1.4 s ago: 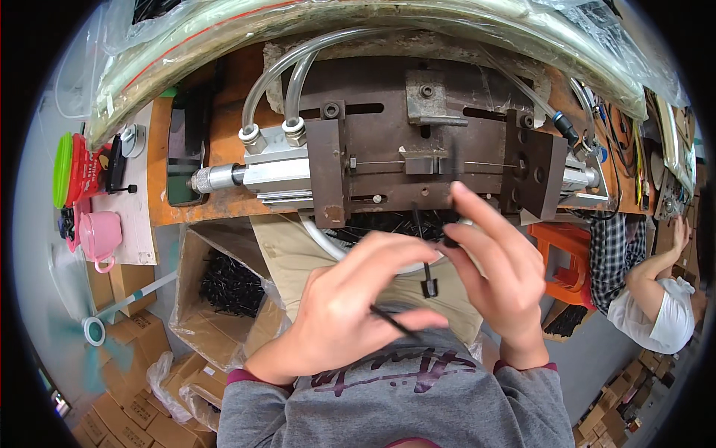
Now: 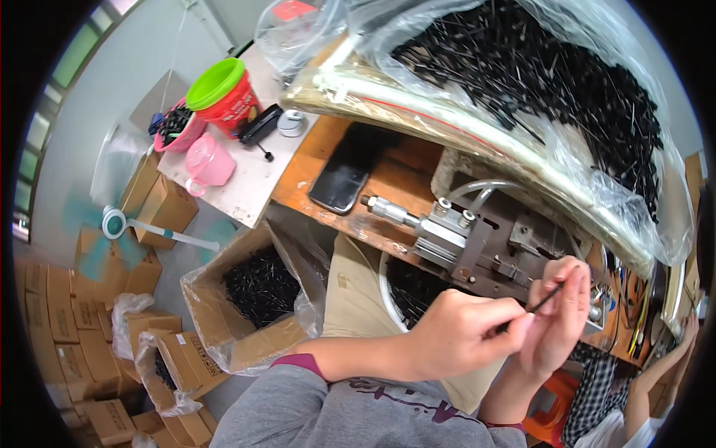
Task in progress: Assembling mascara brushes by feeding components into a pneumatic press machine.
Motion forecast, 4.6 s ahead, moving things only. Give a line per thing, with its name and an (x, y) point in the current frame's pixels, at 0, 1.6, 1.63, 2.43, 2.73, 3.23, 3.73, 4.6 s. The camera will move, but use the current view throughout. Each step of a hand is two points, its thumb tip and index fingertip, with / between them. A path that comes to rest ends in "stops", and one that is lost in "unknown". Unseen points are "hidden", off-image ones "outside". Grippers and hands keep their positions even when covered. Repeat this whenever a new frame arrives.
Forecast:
black mascara wand stem: (529, 310) hidden hidden hidden hidden (487, 315) (483, 335) (495, 330)
left hand: (520, 324)/(515, 323) (349, 97)/(342, 76) (348, 99)/(342, 78) (301, 109)/(299, 107) (303, 168)/(301, 148) (469, 339)/(490, 314) (459, 363)/(474, 337) (455, 366)/(469, 349)
right hand: (575, 272)/(561, 279) (535, 323)/(535, 310) (533, 323)/(534, 310) (529, 329)/(530, 316) (519, 321)/(521, 307) (519, 299)/(509, 293) (534, 297)/(519, 298) (527, 303)/(512, 300)

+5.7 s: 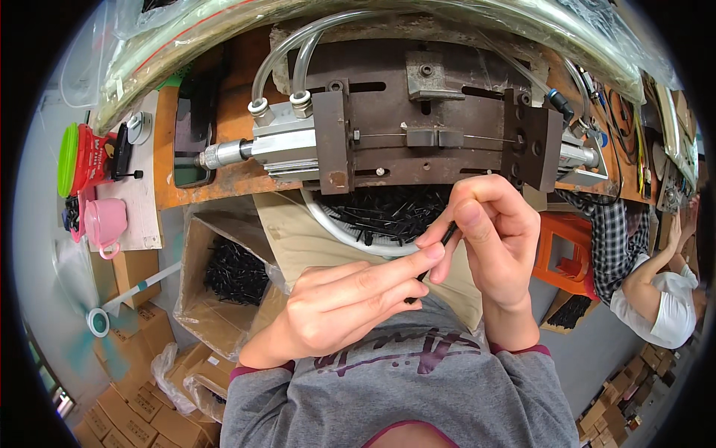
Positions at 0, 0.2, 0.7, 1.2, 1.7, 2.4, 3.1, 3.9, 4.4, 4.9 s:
black mascara wand stem: (436, 252) (435, 245) (437, 147) (438, 139) (439, 156) hidden hidden hidden hidden hidden
bunch of black mascara wand stems: hidden hidden hidden hidden hidden hidden outside hidden (527, 157) (545, 150)
black mascara wand stem: hidden hidden hidden hidden hidden hidden hidden hidden (462, 164) (437, 141)
left hand: (412, 308)/(413, 281) (411, 303)/(412, 275) (430, 219)/(434, 193) (431, 203)/(432, 185) (436, 228)/(436, 208) (410, 259)/(420, 238) (417, 267)/(429, 242) (432, 273)/(447, 242) (430, 250)/(451, 217) (424, 212)/(433, 187)
right hand: (469, 205)/(444, 204) (453, 205)/(439, 205) (481, 214)/(475, 200) (524, 181)/(522, 166) unknown

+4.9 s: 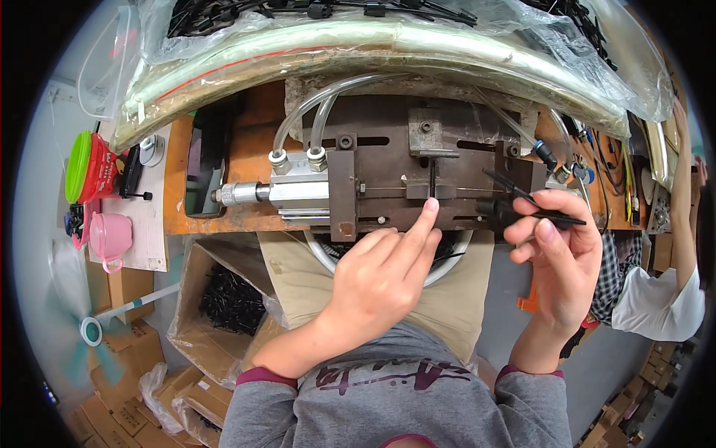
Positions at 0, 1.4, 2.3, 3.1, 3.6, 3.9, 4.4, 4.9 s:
bunch of black mascara wand stems: (524, 205) (555, 226) (435, 191) (435, 210) hidden hidden hidden hidden
black mascara wand stem: hidden hidden hidden (378, 42) (435, 191) (432, 185) (432, 183) hidden
left hand: (420, 255)/(428, 233) (425, 251)/(430, 231) (394, 116)/(398, 95) (352, 88)/(354, 34) (429, 264)/(434, 241) (426, 250)/(433, 231) (424, 248)/(428, 233) (457, 310)/(464, 255)
right hand: (544, 220)/(536, 186) (552, 265)/(559, 196) (442, 250)/(439, 236) (523, 66)/(528, 56) outside (473, 0)/outside outside unknown

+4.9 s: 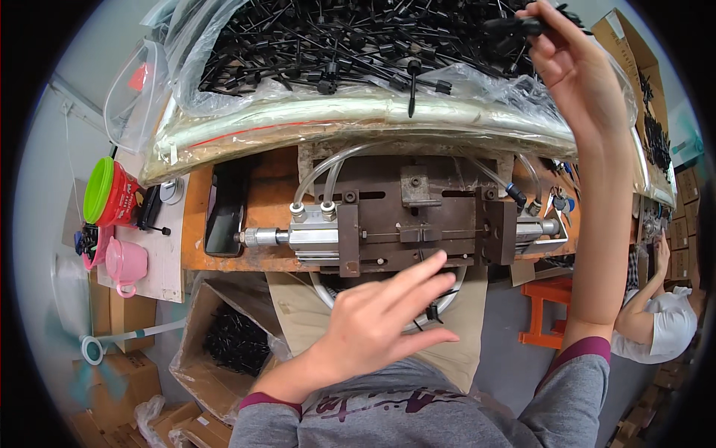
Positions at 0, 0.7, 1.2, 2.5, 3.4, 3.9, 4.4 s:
bunch of black mascara wand stems: (512, 30) (434, 256) (413, 289) (361, 284) (350, 286) (360, 282) (354, 297)
black mascara wand stem: hidden hidden (476, 240) (422, 233) hidden hidden hidden
left hand: (445, 331)/(446, 283) (437, 290)/(427, 224) (406, 306)/(413, 270) (364, 286)/(389, 278) (367, 292)/(387, 278) (380, 281)/(401, 272) (396, 317)/(392, 250)
right hand: (546, 16)/(527, 15) (425, 265)/(421, 261) (476, 249)/(488, 222) (431, 281)/(424, 266) (426, 286)/(428, 272) (418, 322)/(406, 299) (429, 288)/(429, 275)

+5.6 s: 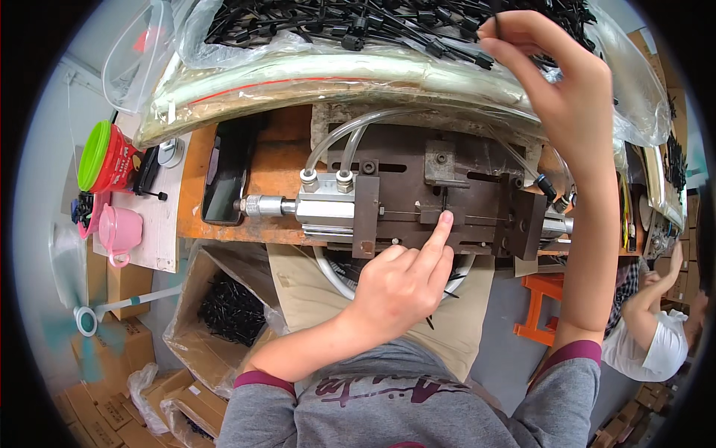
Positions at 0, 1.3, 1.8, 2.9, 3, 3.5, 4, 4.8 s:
black mascara wand stem: (497, 22) (441, 213) hidden hidden hidden hidden hidden hidden
black mascara wand stem: hidden (437, 67) (445, 216) (440, 210) (439, 209) hidden hidden hidden
bunch of black mascara wand stems: hidden hidden hidden (480, 38) (481, 39) (559, 43) (518, 231) (530, 265)
left hand: (436, 267)/(437, 252) (446, 82)/(439, 54) (424, 289)/(433, 267) (428, 268)/(434, 256) (427, 269)/(434, 255) (454, 317)/(459, 274) (433, 294)/(448, 263) (433, 282)/(445, 259)
right hand: (492, 44)/(498, 36) (448, 274)/(448, 261) (509, 33)/(524, 27) (488, 54)/(497, 42) (487, 54)/(500, 44) (542, 24)/(521, 39) (488, 229)/(484, 230) (527, 257)/(522, 258)

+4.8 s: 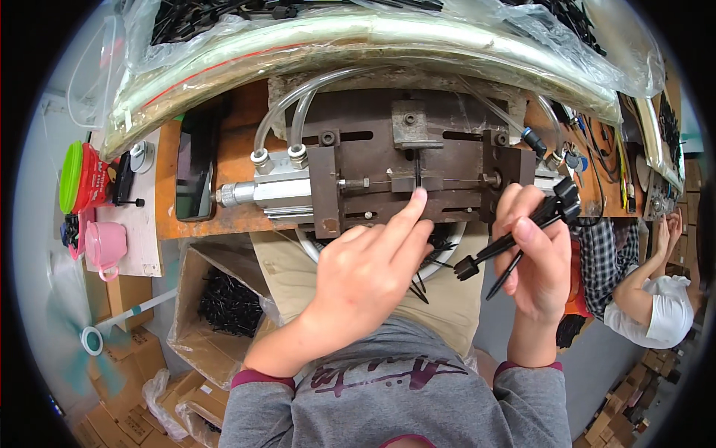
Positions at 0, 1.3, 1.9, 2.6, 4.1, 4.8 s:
bunch of black mascara wand stems: (524, 233) (494, 259) (506, 227) (493, 232) (439, 204) hidden
left hand: (417, 257)/(426, 230) (435, 273)/(441, 237) (417, 265)/(428, 240) (443, 273)/(440, 233) (400, 292)/(411, 270) (414, 316)/(413, 294)
right hand: (518, 224)/(513, 224) (488, 246)/(493, 208) (495, 208)/(501, 184) (479, 230)/(483, 198) (444, 260)/(445, 239) (421, 204)/(428, 171)

